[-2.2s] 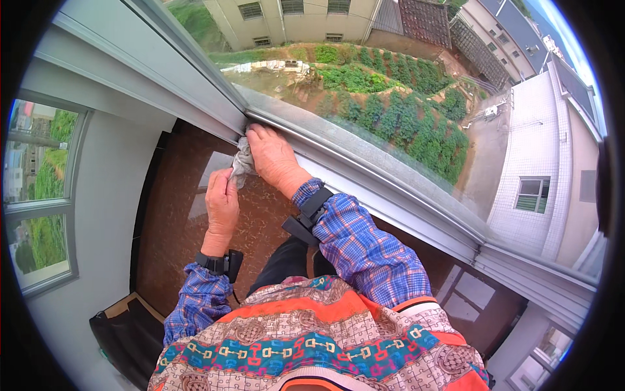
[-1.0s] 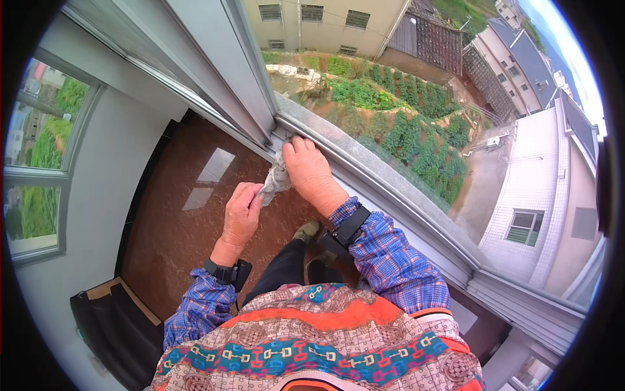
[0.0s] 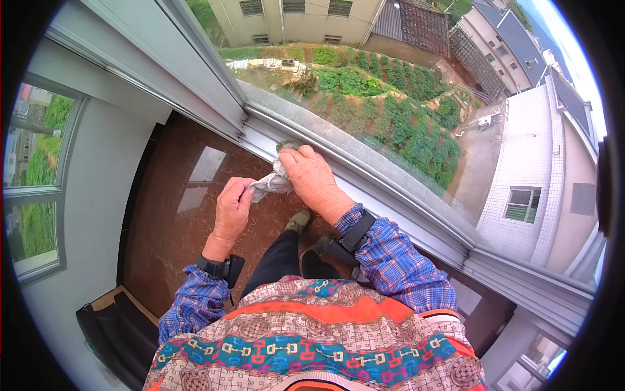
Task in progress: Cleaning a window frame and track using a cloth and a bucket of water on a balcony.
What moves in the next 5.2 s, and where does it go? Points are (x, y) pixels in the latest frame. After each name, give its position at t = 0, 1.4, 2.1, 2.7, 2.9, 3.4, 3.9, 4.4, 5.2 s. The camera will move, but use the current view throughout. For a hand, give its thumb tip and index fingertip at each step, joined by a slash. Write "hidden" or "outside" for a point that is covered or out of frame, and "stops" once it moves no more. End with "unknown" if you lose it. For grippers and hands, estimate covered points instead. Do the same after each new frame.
grey-white cleaning cloth: (276, 177) (399, 229) (313, 175) (437, 248) (410, 231) (436, 244) (443, 247) (496, 258) (334, 169)
left hand: (249, 187)/(251, 181) (383, 237)/(391, 232) (301, 185)/(302, 182) (415, 248)/(424, 247) (399, 230)/(408, 228) (401, 244)/(406, 241) (399, 220)/(416, 208) (354, 201)/(361, 197) (254, 193)/(257, 185)
right hand: (289, 172)/(283, 160) (406, 231)/(409, 220) (321, 196)/(325, 179) (438, 255)/(446, 250) (412, 238)/(418, 232) (446, 250)/(449, 244) (454, 254)/(462, 248) (495, 265)/(508, 260) (302, 165)/(294, 149)

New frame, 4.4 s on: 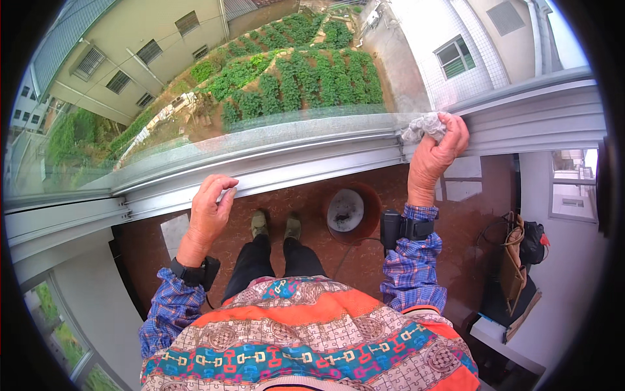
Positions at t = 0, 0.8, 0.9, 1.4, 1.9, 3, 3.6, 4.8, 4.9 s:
grey-white cleaning cloth: (425, 127) (193, 184) (145, 206) (250, 185) (237, 182) (260, 178) (229, 182) (193, 187) (190, 188)
left hand: (232, 193)/(233, 185) (168, 247)/(164, 240) (163, 252)/(158, 245) (167, 214)/(163, 207) (172, 218)/(169, 211) (211, 208)/(207, 199) (188, 194)/(187, 180) (207, 207)/(199, 200) (203, 211)/(196, 204)
right hand: (432, 134)/(440, 118) (174, 200)/(156, 197) (146, 210)/(131, 207) (261, 190)/(252, 182) (205, 196)/(192, 190) (273, 181)/(254, 173) (277, 177)/(266, 174) (231, 205)/(220, 200) (229, 206)/(218, 201)

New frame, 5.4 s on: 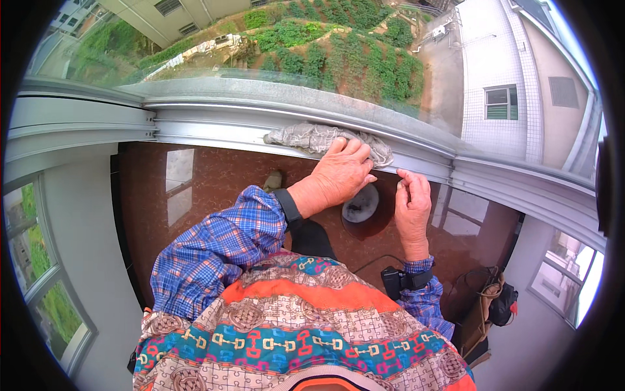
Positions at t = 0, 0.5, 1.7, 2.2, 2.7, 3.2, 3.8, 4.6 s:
grey-white cleaning cloth: (322, 140) (228, 142) (408, 171) (272, 141) (381, 167) (355, 161) (362, 160) (377, 156)
left hand: (368, 180)/(363, 167) (205, 151)/(201, 148) (369, 175)/(372, 156) (250, 147)/(246, 132) (372, 166)/(385, 153) (331, 161)/(352, 151) (350, 171)/(346, 160) (422, 187)/(421, 178)
right hand: (400, 186)/(398, 173) (406, 205)/(403, 195) (423, 199)/(430, 184) (300, 173)/(306, 147) (388, 187)/(392, 180) (353, 180)/(353, 176) (406, 217)/(410, 212) (398, 237)/(401, 233)

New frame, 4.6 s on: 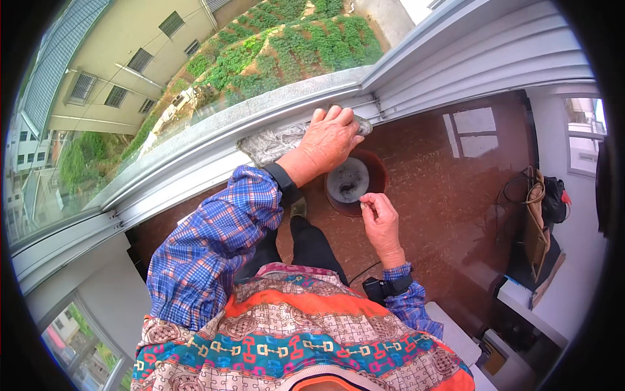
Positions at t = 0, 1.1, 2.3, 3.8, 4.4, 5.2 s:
grey-white cleaning cloth: (288, 141) (311, 131) (309, 130) stops
left hand: (356, 141)/(352, 132) (364, 150)/(369, 113) (375, 134)/(374, 101) (363, 128)/(366, 109) (362, 127)/(370, 106) (370, 123)/(374, 109)
right hand: (365, 205)/(364, 200) (360, 220)/(360, 215) (357, 213)/(357, 207) (355, 206)/(354, 201) (336, 213)/(333, 207) (345, 212)/(342, 205)

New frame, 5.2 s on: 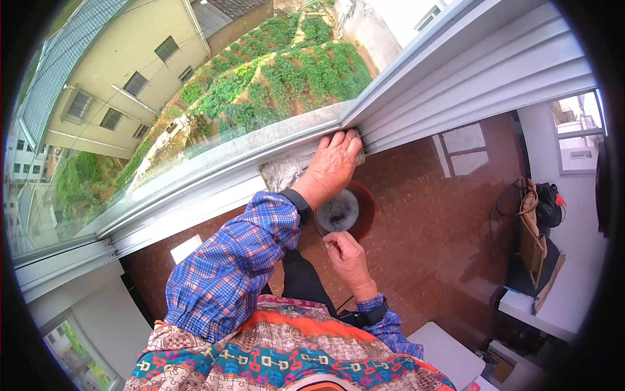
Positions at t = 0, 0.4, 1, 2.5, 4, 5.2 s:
grey-white cleaning cloth: (291, 169) (295, 171) (293, 170) (303, 169) (148, 237) (170, 243)
left hand: (353, 158)/(357, 144) (355, 165)/(355, 153) (356, 161)/(354, 149) (330, 181)/(324, 160) (151, 238)/(144, 241) (168, 244)/(171, 245)
right hand: (331, 245)/(328, 239) (341, 238)/(339, 233) (337, 243)/(335, 238) (342, 237)/(342, 232) (270, 222)/(266, 220) (161, 234)/(151, 232)

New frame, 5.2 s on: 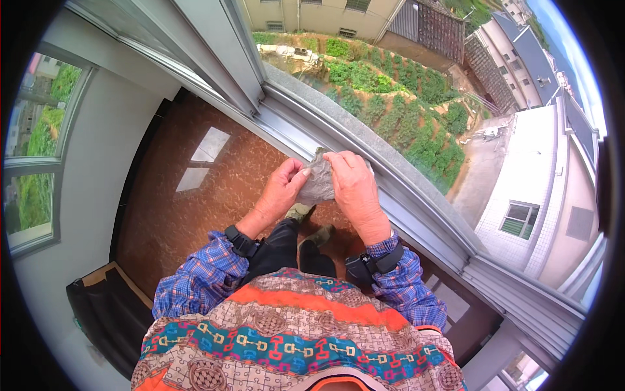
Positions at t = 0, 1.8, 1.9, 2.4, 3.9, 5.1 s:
grey-white cleaning cloth: (320, 180) (289, 159) (291, 159) (279, 128) (383, 206) (436, 268)
left hand: (308, 173)/(307, 175) (265, 148)/(271, 145) (263, 148)/(269, 145) (266, 145)/(271, 140) (365, 212)/(368, 207) (363, 231)/(370, 223)
right hand: (332, 170)/(329, 159) (274, 124)/(270, 108) (273, 124)/(270, 107) (286, 130)/(291, 112) (391, 215)/(391, 192) (435, 279)/(438, 277)

